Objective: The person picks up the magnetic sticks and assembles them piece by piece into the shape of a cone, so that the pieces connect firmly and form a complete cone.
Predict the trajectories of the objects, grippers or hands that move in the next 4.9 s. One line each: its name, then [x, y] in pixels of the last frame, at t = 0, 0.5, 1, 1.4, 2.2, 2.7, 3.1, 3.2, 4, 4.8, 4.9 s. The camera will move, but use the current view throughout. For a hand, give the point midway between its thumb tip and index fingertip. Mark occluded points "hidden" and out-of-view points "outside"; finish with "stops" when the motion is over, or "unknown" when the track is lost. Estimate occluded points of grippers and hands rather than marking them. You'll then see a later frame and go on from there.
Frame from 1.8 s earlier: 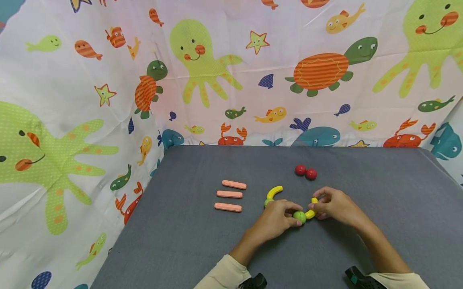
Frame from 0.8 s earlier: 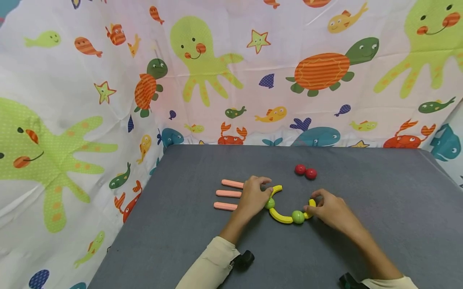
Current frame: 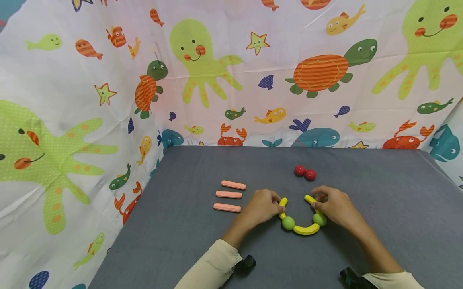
left hand: [285, 205] [289, 203] [288, 204] [288, 205] [290, 181] [295, 169] [300, 166] [301, 166] [301, 171] stops

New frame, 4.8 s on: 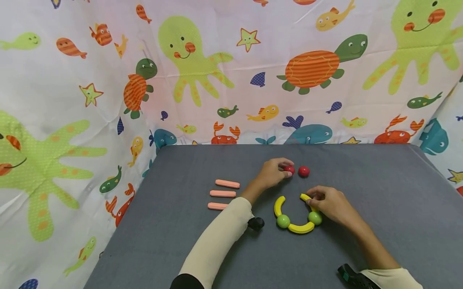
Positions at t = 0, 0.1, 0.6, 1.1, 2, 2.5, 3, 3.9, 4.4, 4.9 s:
red magnetic ball: [289, 170] [289, 170] [287, 177] [286, 186] [288, 191] [289, 193] [291, 193] stops
left hand: [293, 168] [292, 168] [293, 175] [290, 183] [292, 189] [293, 191] [295, 192] [286, 198] [283, 194] [285, 192]

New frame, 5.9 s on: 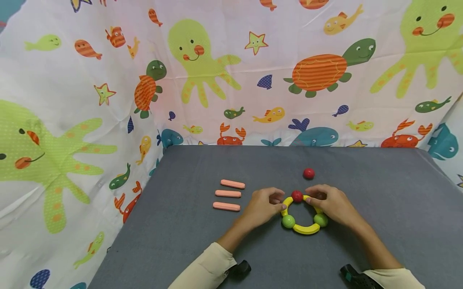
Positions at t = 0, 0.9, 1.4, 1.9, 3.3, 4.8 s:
yellow and green magnetic ring assembly: [304, 214] [303, 214] [302, 209] [306, 204] [300, 206] [298, 206]
red magnetic ball: [297, 197] [302, 197] [314, 198] [324, 201] [318, 210] [315, 210]
pink magnetic stick: [226, 206] [226, 206] [227, 206] [228, 208] [257, 187] [293, 175]
left hand: [286, 199] [241, 199] [232, 201] [231, 208] [258, 189] [296, 179]
right hand: [305, 195] [302, 194] [310, 196] [318, 200] [315, 208] [312, 209]

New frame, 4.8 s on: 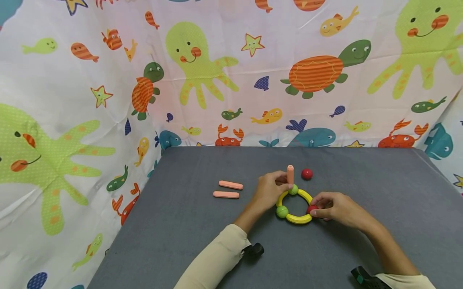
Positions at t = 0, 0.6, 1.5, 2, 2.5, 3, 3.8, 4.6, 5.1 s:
red magnetic ball: [313, 210] [313, 210] [312, 210] [313, 210] [316, 210] [320, 211] [310, 216] [301, 218] [297, 218]
pink magnetic stick: [290, 176] [295, 177] [294, 177] [294, 177] [297, 177] [300, 178] stops
pink magnetic stick: [226, 194] [226, 194] [226, 194] [226, 194] [227, 194] [227, 194] [230, 197] [235, 194] [246, 189]
left hand: [293, 180] [297, 181] [288, 183] [271, 187] [245, 188] [225, 189] [229, 198] [234, 195] [249, 194]
right hand: [310, 209] [310, 209] [309, 209] [309, 209] [314, 209] [319, 210] [310, 213] [303, 216] [300, 217]

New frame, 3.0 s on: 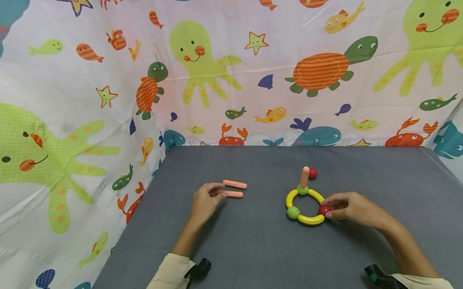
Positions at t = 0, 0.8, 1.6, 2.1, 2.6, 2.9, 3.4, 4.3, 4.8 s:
yellow and green magnetic ring assembly: [306, 206] [299, 204] [295, 204] stops
red magnetic ball: [325, 211] [314, 216] [305, 218] [302, 217] stops
pink magnetic stick: [231, 193] [234, 196] [238, 193] [250, 188] [269, 182] [277, 183] stops
left hand: [228, 188] [233, 198] [238, 194] [253, 193] [273, 186] [280, 187] [281, 188] [281, 195] [281, 195]
right hand: [324, 209] [315, 213] [308, 216] [304, 217] [304, 217] [304, 217] [304, 217] [308, 190] [302, 190]

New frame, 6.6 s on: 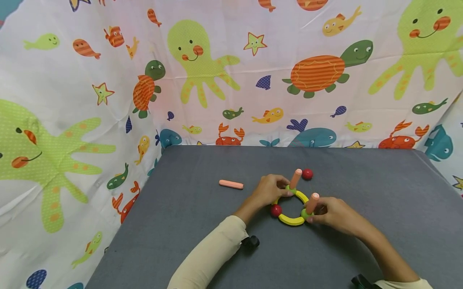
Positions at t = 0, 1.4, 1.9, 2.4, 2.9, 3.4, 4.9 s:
pink magnetic stick: [231, 184] [231, 184] [231, 184] [231, 184] [233, 185] [235, 187] [269, 185]
left hand: [293, 188] [270, 182] [262, 180] [239, 175] [237, 181] [236, 187] [272, 188]

